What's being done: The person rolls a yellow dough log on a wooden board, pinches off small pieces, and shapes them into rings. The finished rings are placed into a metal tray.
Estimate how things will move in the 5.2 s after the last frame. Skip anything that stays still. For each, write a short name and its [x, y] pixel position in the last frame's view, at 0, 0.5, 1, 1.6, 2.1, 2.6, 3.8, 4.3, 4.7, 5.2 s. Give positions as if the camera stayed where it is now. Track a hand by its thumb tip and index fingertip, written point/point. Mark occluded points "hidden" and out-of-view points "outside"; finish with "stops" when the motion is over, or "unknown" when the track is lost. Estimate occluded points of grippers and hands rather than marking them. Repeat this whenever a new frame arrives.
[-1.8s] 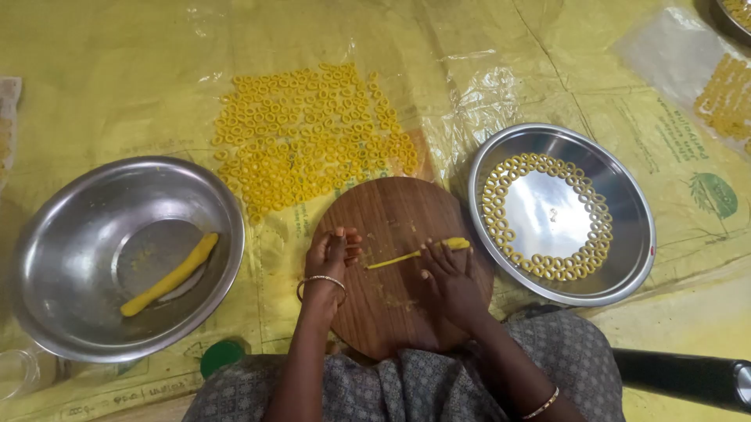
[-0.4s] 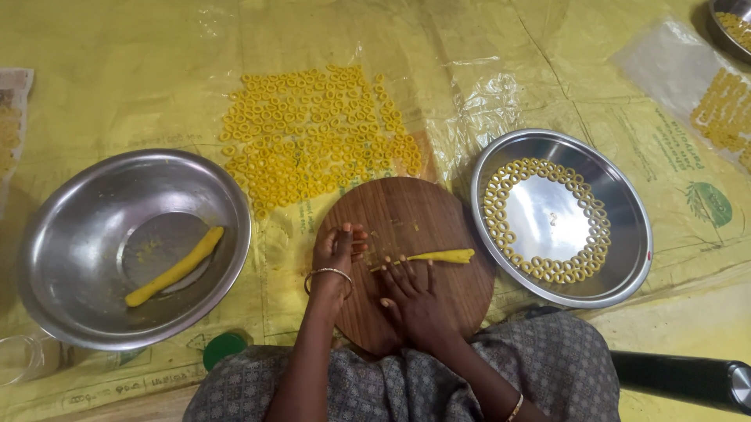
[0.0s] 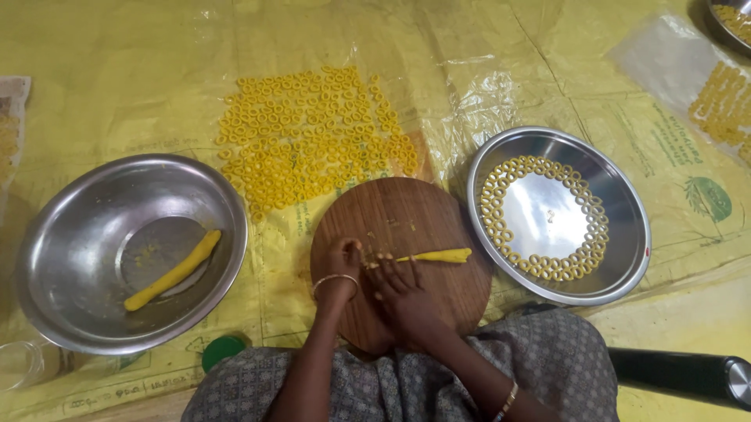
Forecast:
tapered yellow dough log: [432, 256] [430, 260] [435, 255] [442, 257] [443, 257] [446, 255] stops
left hand: [358, 243]/[357, 242] [373, 271]/[374, 259] [393, 259]/[389, 265] [395, 265]/[394, 263] [397, 263]/[396, 263] [401, 265]/[398, 264] [386, 261]/[382, 259] [385, 251]/[388, 251] [389, 252]/[395, 255] [394, 258]/[394, 258]
right hand: [378, 298]/[372, 266] [418, 286]/[410, 277] [399, 279]/[395, 274] [412, 274]/[408, 261] [409, 270]/[403, 263] [408, 270]/[405, 264] [405, 271]/[400, 261] [404, 264]/[401, 257] stops

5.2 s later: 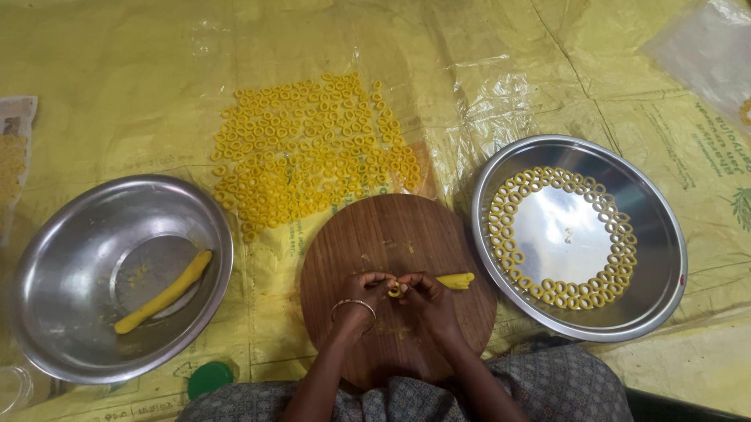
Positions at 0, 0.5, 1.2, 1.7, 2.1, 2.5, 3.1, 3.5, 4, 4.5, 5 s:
small yellow dough ring: [394, 290] [397, 293] [396, 293] [398, 293] [397, 293] [399, 288] [398, 286] [399, 284] [399, 281] [398, 279] [414, 257]
left hand: [394, 282]/[394, 281] [391, 279]/[395, 280] [391, 284]/[391, 278] [392, 284]/[394, 278] [392, 284]/[392, 278] [397, 286]/[393, 274] [392, 282]/[391, 272] [389, 276]/[394, 271] [393, 279]/[392, 274] [387, 278]/[389, 271] [382, 286]/[367, 253]
right hand: [404, 287]/[399, 283] [405, 288]/[401, 284] [408, 288]/[402, 284] [409, 287]/[403, 283] [410, 287]/[403, 284] [417, 278]/[406, 274] [410, 282]/[400, 283] [412, 282]/[404, 281] [418, 278]/[408, 272] [415, 279]/[403, 277] [425, 267]/[429, 260]

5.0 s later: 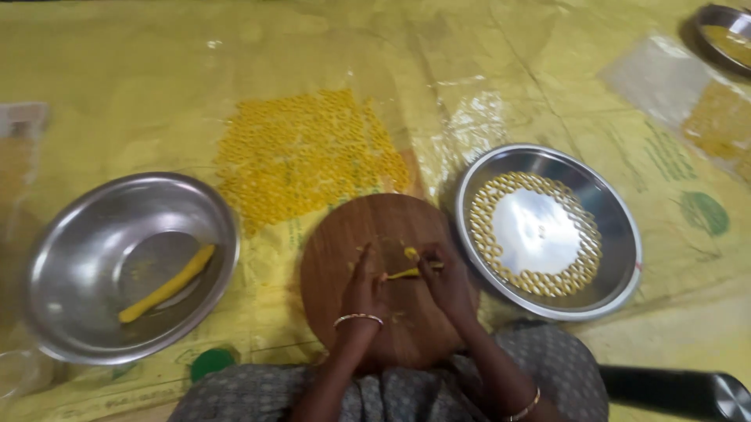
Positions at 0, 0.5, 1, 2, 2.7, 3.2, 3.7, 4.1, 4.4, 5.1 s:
tapered yellow dough log: [411, 272] [411, 272] [411, 272] [411, 272] [411, 272] [411, 272] [410, 272] [387, 282] [414, 273] [412, 277]
small yellow dough ring: [411, 252] [525, 249] hidden hidden hidden hidden hidden hidden hidden hidden
left hand: [381, 280]/[367, 249] [392, 281]/[382, 252] [396, 286]/[392, 264] [397, 282]/[394, 263] [394, 280]/[388, 258] [376, 274]/[373, 258] [370, 269]/[368, 258] [314, 255]/[314, 245] [340, 253]/[340, 244] [344, 253]/[344, 246]
right hand: [421, 261]/[425, 255] [530, 247]/[532, 245] [520, 261]/[517, 259] [522, 261]/[517, 260] [525, 259]/[519, 257] [487, 257]/[485, 245] [425, 284]/[420, 264] [396, 298]/[387, 268] [377, 306]/[364, 289] [368, 303]/[365, 292]

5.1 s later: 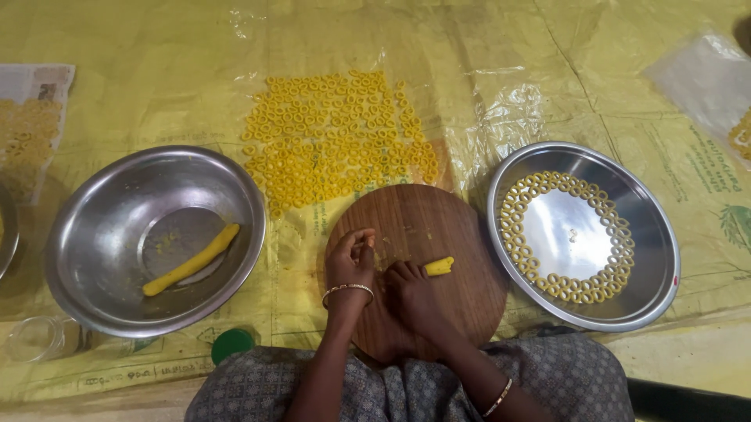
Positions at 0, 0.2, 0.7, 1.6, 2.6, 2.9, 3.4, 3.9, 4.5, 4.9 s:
tapered yellow dough log: [431, 268] [431, 268] [427, 268] [423, 271] [422, 252] [422, 260] [419, 245] [429, 266] [416, 258] [426, 254]
right hand: [388, 291]/[386, 280] [389, 286]/[387, 279] [407, 290]/[402, 264] [397, 309]/[393, 275] [396, 271]/[393, 238] [402, 287]/[398, 255] [391, 258]/[389, 228] [420, 306]/[411, 275] [417, 265]/[418, 254] [398, 292]/[403, 256]

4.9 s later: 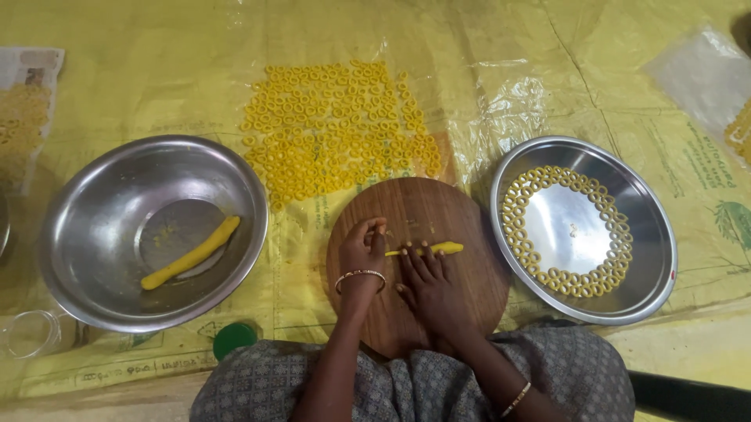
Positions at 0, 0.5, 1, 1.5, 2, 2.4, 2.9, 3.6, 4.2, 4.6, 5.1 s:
right hand: [400, 287]/[404, 251] [395, 290]/[399, 254] [395, 288]/[403, 255] [392, 293]/[399, 261] [384, 284]/[387, 250] [383, 280]/[383, 248] [381, 279]/[380, 250] [398, 265]/[402, 235] [407, 283]/[411, 251] [409, 264]/[415, 233] [414, 271]/[419, 240]

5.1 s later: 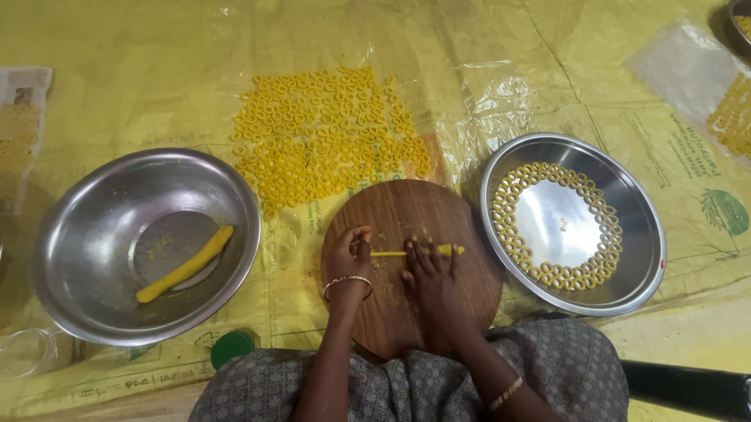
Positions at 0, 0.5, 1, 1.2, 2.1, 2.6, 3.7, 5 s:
right hand: [405, 271]/[409, 240] [411, 281]/[415, 252] [412, 286]/[416, 255] [420, 292]/[413, 274] [420, 291]/[421, 263] [421, 291]/[426, 261] [426, 271]/[432, 241] [434, 288]/[438, 256]

